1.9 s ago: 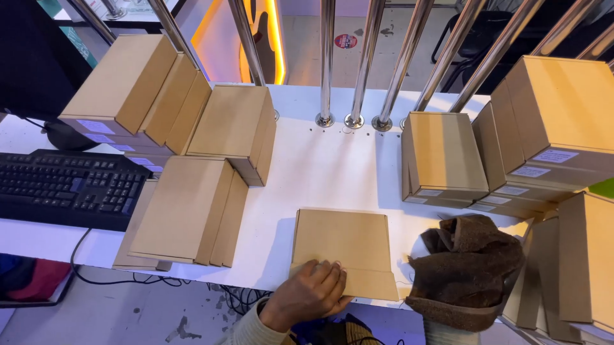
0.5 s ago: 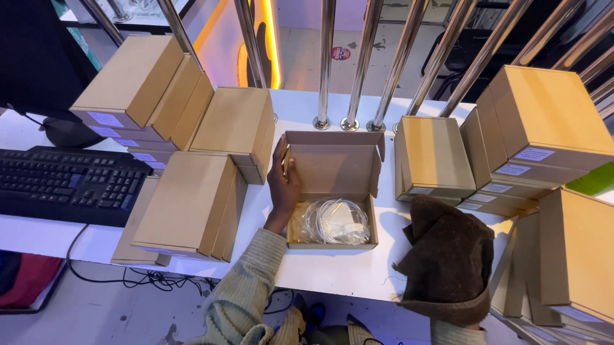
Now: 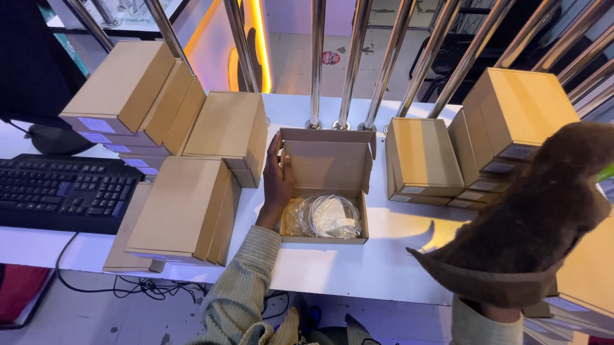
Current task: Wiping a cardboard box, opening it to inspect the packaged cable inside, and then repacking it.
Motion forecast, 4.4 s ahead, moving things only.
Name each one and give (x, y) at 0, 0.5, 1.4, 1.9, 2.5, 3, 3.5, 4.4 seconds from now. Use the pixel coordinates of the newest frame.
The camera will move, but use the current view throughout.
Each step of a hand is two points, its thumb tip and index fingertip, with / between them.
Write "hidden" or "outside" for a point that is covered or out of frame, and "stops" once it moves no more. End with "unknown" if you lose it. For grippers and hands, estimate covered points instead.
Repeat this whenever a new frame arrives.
small cardboard box with hinged lid: (325, 198) (319, 199) (319, 186) (316, 167) (307, 131) (313, 129) (325, 143) (325, 143)
dark brown cloth: hidden (437, 256) (440, 204) stops
white charger and cable in clear plastic bag: (328, 217) (328, 217) (328, 217) (328, 217) (307, 149) (312, 146) (323, 134) (365, 28)
left hand: (286, 156)/(277, 132) (288, 161)/(280, 139) (278, 146)/(270, 128) (276, 142)/(263, 125) (276, 141)/(264, 127) (277, 144)/(265, 129) (289, 141)/(271, 126) (318, 126)/(324, 152)

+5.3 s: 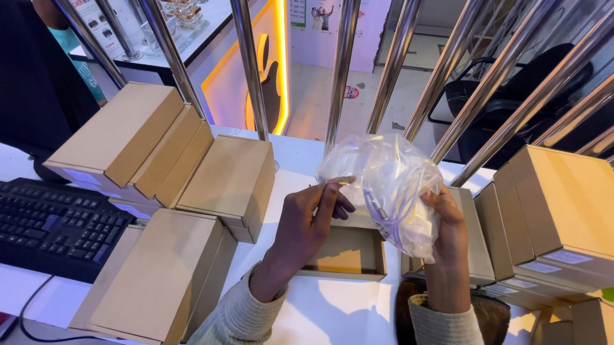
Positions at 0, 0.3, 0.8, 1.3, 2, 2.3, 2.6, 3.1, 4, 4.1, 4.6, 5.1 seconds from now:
white charger and cable in clear plastic bag: (391, 192) (386, 203) (358, 210) (372, 185) (355, 196) (355, 193) (352, 193) (367, 183) (375, 190) (377, 188) (377, 195) (386, 186)
left hand: (334, 184)/(352, 200) (287, 167)/(314, 163) (260, 148)/(265, 145) (334, 169)/(352, 153) (303, 165)/(332, 181) (306, 168)/(333, 187) (302, 166)/(331, 186) (338, 188)/(330, 178) (335, 186)/(341, 181) (349, 207)/(347, 182) (353, 199)/(348, 176) (371, 216)/(365, 194)
right hand: (422, 190)/(416, 174) (412, 203)/(399, 186) (393, 217)/(399, 184) (397, 210)/(423, 178) (395, 202)/(399, 194) (413, 195)/(417, 200) (403, 221)/(411, 168) (373, 215)/(384, 185) (399, 202)/(389, 182) (404, 198)/(388, 184) (411, 189)/(388, 179) (413, 177)/(385, 167)

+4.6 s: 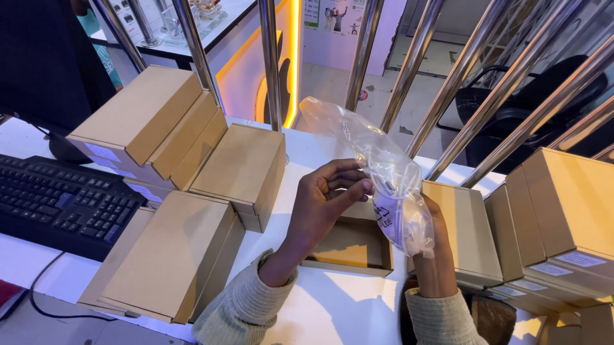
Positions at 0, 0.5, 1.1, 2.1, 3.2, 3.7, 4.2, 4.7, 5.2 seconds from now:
white charger and cable in clear plastic bag: (391, 187) (402, 178) (427, 160) (403, 170) (390, 184) (398, 189) (407, 192) (414, 196) (432, 217)
left hand: (369, 188)/(364, 166) (388, 204)/(383, 183) (359, 178)/(362, 173) (360, 168)/(346, 167) (354, 158)/(347, 165) (349, 165)/(353, 181) (356, 190)/(354, 191) (376, 195)/(361, 188) (407, 248)/(394, 232)
right hand: (425, 184)/(402, 173) (428, 171)/(400, 161) (435, 175)/(431, 170) (384, 195)/(404, 171) (420, 176)/(395, 170) (438, 176)/(416, 167) (451, 181)/(435, 181) (450, 193)/(440, 190) (457, 216)/(443, 208)

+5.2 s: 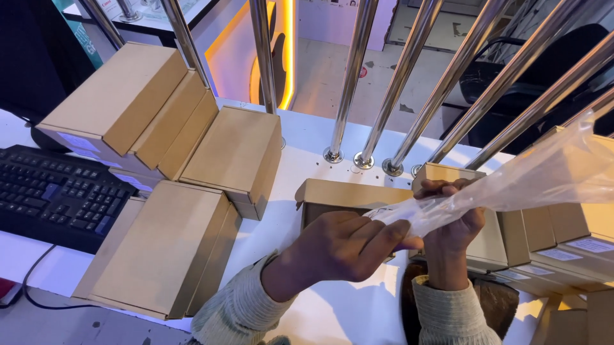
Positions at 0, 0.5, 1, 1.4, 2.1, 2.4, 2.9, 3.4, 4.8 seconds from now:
white charger and cable in clear plastic bag: (441, 203) (441, 240) (442, 263) (441, 263) (440, 265) (442, 219) (427, 217) (411, 216) (418, 236)
left hand: (416, 240)/(402, 222) (435, 284)/(405, 257) (438, 317)/(407, 277) (440, 314)/(409, 276) (433, 309)/(395, 277) (386, 221)/(375, 216) (330, 187)/(337, 197) (304, 196)/(305, 201) (387, 251)/(359, 226)
right hand: (466, 200)/(451, 192) (521, 235)/(489, 219) (511, 242)/(503, 240) (513, 240)/(505, 240) (525, 246)/(514, 248) (500, 226)/(495, 210) (457, 272)/(470, 229) outside/(445, 325) (435, 233)/(407, 211)

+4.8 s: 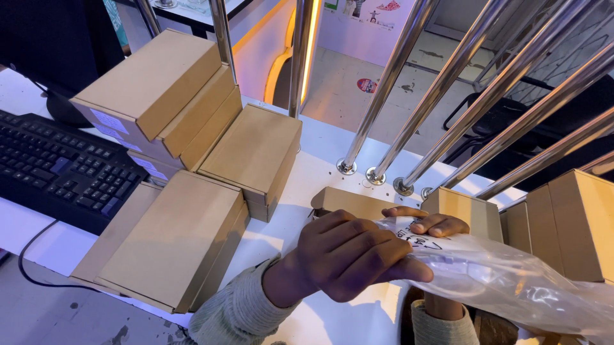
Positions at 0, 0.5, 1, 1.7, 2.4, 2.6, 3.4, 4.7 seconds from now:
white charger and cable in clear plastic bag: (451, 263) (452, 263) (456, 265) (459, 264) (461, 265) (461, 265) (457, 264) (462, 268)
left hand: (431, 276)/(400, 246) (429, 281)/(400, 252) (429, 277)/(411, 256) (421, 273)/(406, 255) (427, 280)/(413, 265) (426, 275)/(412, 261) (417, 265)/(404, 248) (433, 290)/(417, 279)
right hand: (460, 261)/(433, 235) (452, 265)/(431, 235) (462, 265)/(431, 236) (459, 273)/(427, 234) (460, 285)/(431, 238) (462, 308)/(429, 236) (455, 264)/(421, 234) (447, 265)/(427, 244)

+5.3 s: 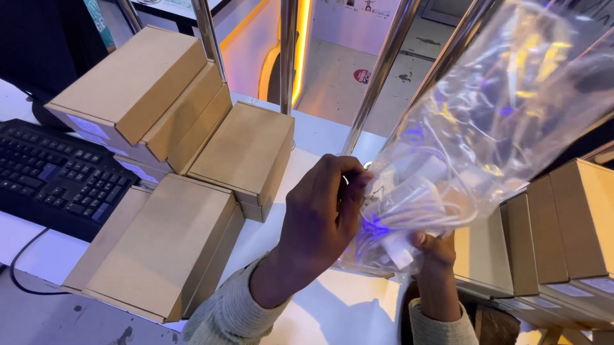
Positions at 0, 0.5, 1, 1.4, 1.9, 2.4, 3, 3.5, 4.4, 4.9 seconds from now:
white charger and cable in clear plastic bag: (432, 182) (422, 186) (394, 201) (379, 204) (387, 201) (420, 196) (434, 194) (430, 196) (429, 192) (457, 201)
left hand: (363, 181)/(360, 178) (393, 206)/(361, 141) (372, 161)/(346, 159) (361, 156)/(337, 162) (363, 166)/(344, 145) (428, 273)/(421, 262) (417, 259)/(410, 265) (463, 290)/(454, 280) (474, 323)/(477, 323) (466, 318)/(465, 308)
right hand: (421, 236)/(412, 206) (377, 224)/(405, 198) (380, 222)/(390, 219) (392, 197)/(377, 205) (415, 195)/(395, 201) (442, 193)/(421, 194) (452, 193)/(437, 204) (444, 195)/(462, 222) (454, 195)/(434, 187) (472, 206)/(449, 194)

